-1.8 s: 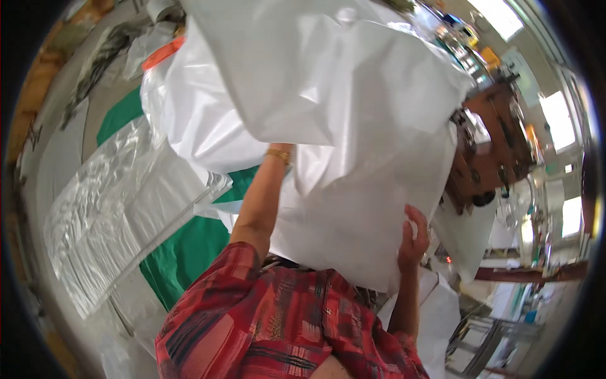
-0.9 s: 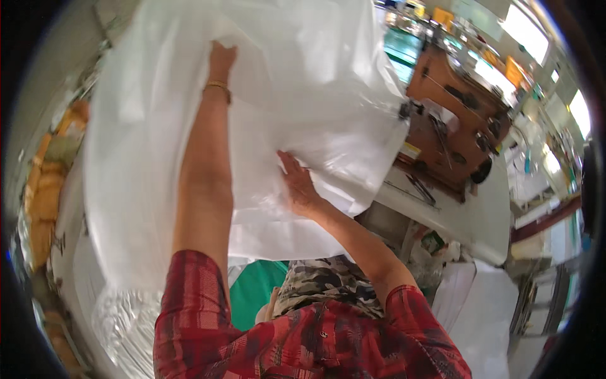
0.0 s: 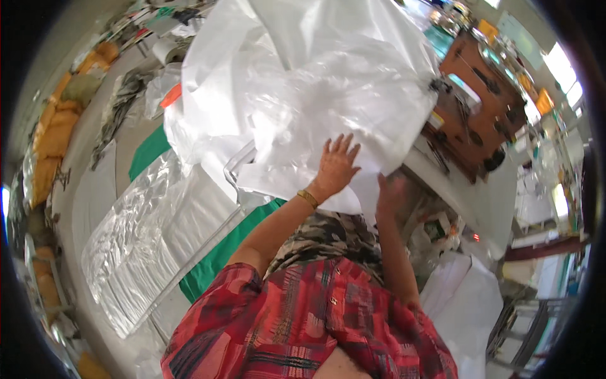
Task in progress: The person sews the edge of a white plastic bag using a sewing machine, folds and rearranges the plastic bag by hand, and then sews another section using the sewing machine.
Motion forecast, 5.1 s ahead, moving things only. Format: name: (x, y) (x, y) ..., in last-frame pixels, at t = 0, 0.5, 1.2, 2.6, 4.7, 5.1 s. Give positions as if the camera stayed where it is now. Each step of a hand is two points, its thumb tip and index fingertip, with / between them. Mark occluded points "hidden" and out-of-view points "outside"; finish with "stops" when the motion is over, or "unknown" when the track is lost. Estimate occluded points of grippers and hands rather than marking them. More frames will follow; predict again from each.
large white plastic bag with clear liner: (298, 104) (316, 107) (313, 115) (320, 135) (320, 122) (304, 114)
left hand: (360, 169)/(360, 146) (364, 146)/(366, 126) (326, 120)/(326, 115) (347, 213)/(355, 191) (357, 201)/(377, 190) (338, 204)/(349, 190)
right hand: (381, 176)/(397, 174) (383, 164)/(399, 163) (402, 176)/(411, 163) (307, 248)/(314, 240) (379, 132)/(375, 124) (359, 139)/(350, 132)

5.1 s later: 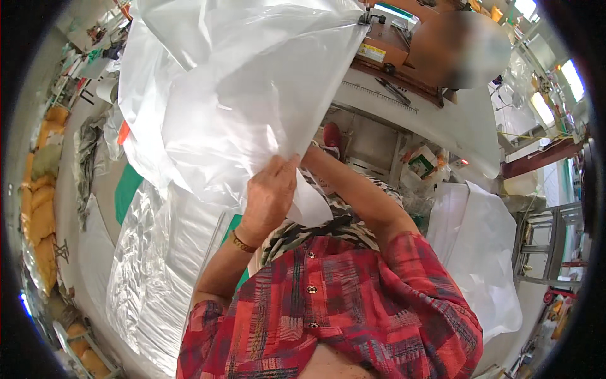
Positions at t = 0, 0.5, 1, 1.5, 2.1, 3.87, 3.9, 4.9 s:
large white plastic bag with clear liner: (232, 99) (246, 69) (255, 48) (263, 45) (249, 59) (272, 104) (270, 105) (259, 117)
left hand: (294, 174)/(300, 157) (306, 179)/(313, 166) (309, 137)/(318, 128) (340, 73)/(346, 69) (308, 119)/(296, 94) (325, 155)/(323, 147) (324, 154)/(322, 146) (334, 170)/(335, 164)
right hand: (300, 102)/(289, 99) (353, 47)/(355, 60) (349, 47)/(343, 59) (348, 51)/(342, 60) (351, 127)/(358, 95) (315, 191)/(313, 178) (329, 183)/(330, 169) (326, 210)/(335, 209)

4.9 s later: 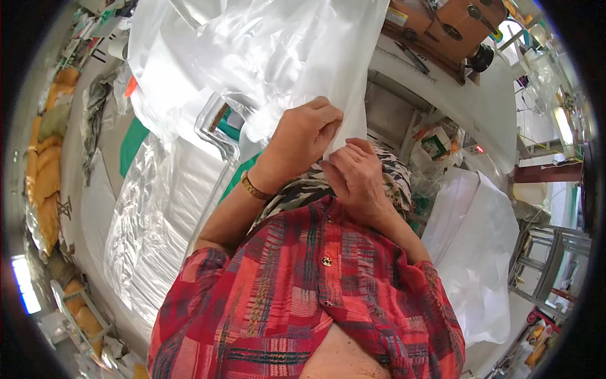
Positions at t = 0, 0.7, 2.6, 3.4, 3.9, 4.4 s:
large white plastic bag with clear liner: (260, 62) (253, 91) (241, 45) (240, 77) (233, 78) (250, 34)
left hand: (337, 124)/(338, 118) (319, 132)/(320, 135) (265, 148)/(262, 150) (304, 159)/(299, 162) (301, 172)/(309, 152) (282, 160)/(295, 145)
right hand: (324, 166)/(334, 167) (316, 173)/(325, 172) (269, 109)/(271, 94) (318, 106)/(311, 120) (303, 117)/(293, 135) (306, 110)/(295, 126)

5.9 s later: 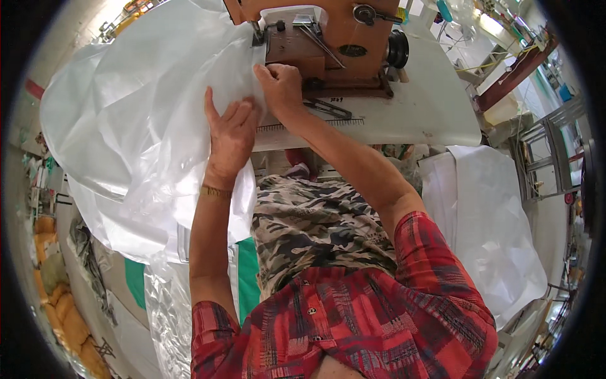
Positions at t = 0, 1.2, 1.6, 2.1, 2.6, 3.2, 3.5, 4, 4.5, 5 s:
large white plastic bag with clear liner: (156, 128) (150, 144) (148, 139) (147, 134) (143, 138) (143, 143) stops
left hand: (254, 117)/(257, 112) (249, 80)/(244, 75) (250, 78)/(247, 70) (261, 79)/(253, 64) (251, 76)/(251, 69) (251, 70)/(250, 70) (253, 69)/(253, 69) (252, 64)/(251, 68) (257, 66)/(248, 66) (250, 84)/(254, 69)
right hand: (257, 67)/(265, 83) (258, 74)/(259, 65) (256, 77)/(257, 68) (256, 83)/(255, 73) (258, 76)/(261, 70) (254, 85)/(257, 70) (256, 82)/(256, 65) (260, 81)/(259, 69) stops

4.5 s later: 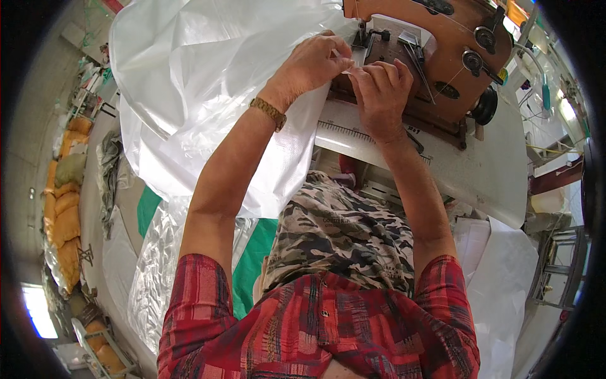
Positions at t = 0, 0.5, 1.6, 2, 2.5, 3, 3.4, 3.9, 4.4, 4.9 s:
left hand: (350, 65)/(341, 61) (337, 80)/(348, 67) (331, 77)/(342, 72) (332, 70)/(344, 65) (334, 64)/(347, 57) (333, 68)/(347, 57) (333, 62)/(350, 52) (336, 57)/(348, 48) (342, 52)/(352, 43) (341, 53)/(350, 43)
right hand: (352, 78)/(353, 71) (351, 80)/(353, 74) (351, 82)/(352, 77) (354, 77)/(354, 70) (358, 70)/(360, 65) (356, 71)/(363, 66) (352, 72)/(364, 58) stops

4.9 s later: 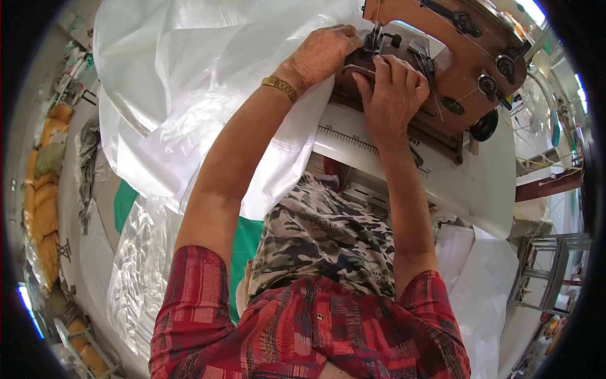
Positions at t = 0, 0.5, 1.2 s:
large white plastic bag with clear liner: (204, 90) (213, 81) (205, 94)
left hand: (347, 54)/(358, 45) (273, 55)/(257, 43) (223, 111)/(220, 123)
right hand: (355, 78)/(378, 60) (357, 76)/(377, 60) outside

